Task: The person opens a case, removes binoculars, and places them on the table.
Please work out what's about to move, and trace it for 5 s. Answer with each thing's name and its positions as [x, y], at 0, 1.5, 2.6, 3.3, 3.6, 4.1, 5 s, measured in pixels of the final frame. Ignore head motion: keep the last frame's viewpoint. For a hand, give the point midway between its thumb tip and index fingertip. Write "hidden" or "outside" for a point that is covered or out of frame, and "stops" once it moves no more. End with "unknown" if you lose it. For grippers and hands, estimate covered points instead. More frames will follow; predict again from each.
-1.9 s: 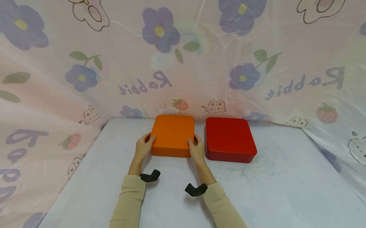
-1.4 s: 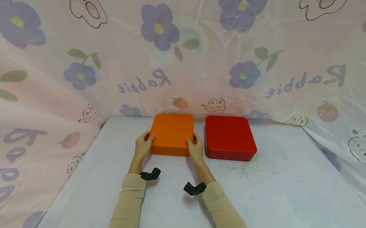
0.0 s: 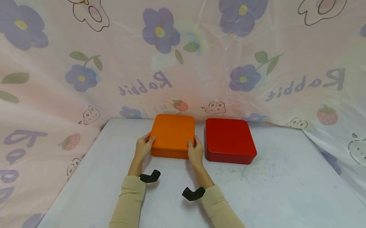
orange square lid: [173, 132] [168, 129] [158, 145] [149, 152] [145, 156] [137, 162] [123, 174]
left hand: [154, 135] [147, 132] [135, 144] [127, 149] [123, 152] [113, 159] [100, 169]
right hand: [194, 138] [192, 135] [183, 151] [175, 158] [171, 162] [162, 169] [149, 180]

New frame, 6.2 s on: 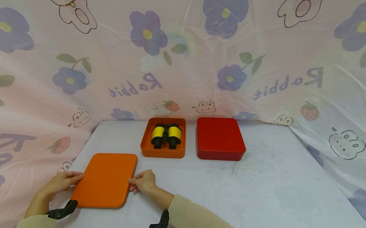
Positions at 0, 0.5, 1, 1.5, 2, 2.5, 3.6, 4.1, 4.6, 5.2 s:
left hand: [83, 177] [83, 177] [83, 179] [83, 173] [92, 163] [113, 152] [136, 139] [144, 135] [150, 132] [154, 128]
right hand: [129, 183] [129, 183] [129, 183] [130, 182] [134, 176] [142, 163] [161, 143] [169, 138] [177, 134] [178, 130]

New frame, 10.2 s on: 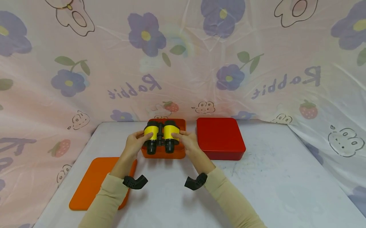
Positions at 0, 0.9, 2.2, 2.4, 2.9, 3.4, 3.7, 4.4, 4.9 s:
yellow and black binoculars: [161, 136] [158, 145] [158, 161] [158, 165] [158, 170] [160, 177] [161, 177] [159, 180] [159, 180]
left hand: [148, 132] [145, 142] [145, 158] [145, 161] [145, 165] [147, 171] stops
right hand: [177, 132] [175, 142] [176, 158] [177, 162] [175, 169] [176, 176] [176, 176] stops

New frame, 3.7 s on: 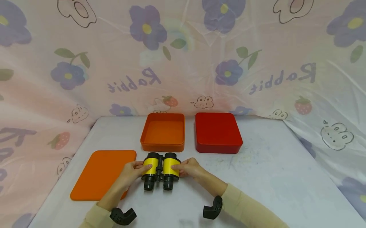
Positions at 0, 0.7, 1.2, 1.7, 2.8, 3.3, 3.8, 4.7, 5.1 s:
left hand: [147, 165] [147, 167] [147, 167] [147, 167] [173, 147] [190, 137] [197, 133] [196, 132] [199, 131]
right hand: [176, 169] [175, 172] [176, 171] [177, 171] [204, 149] [228, 132] [247, 128] [249, 131] [247, 135]

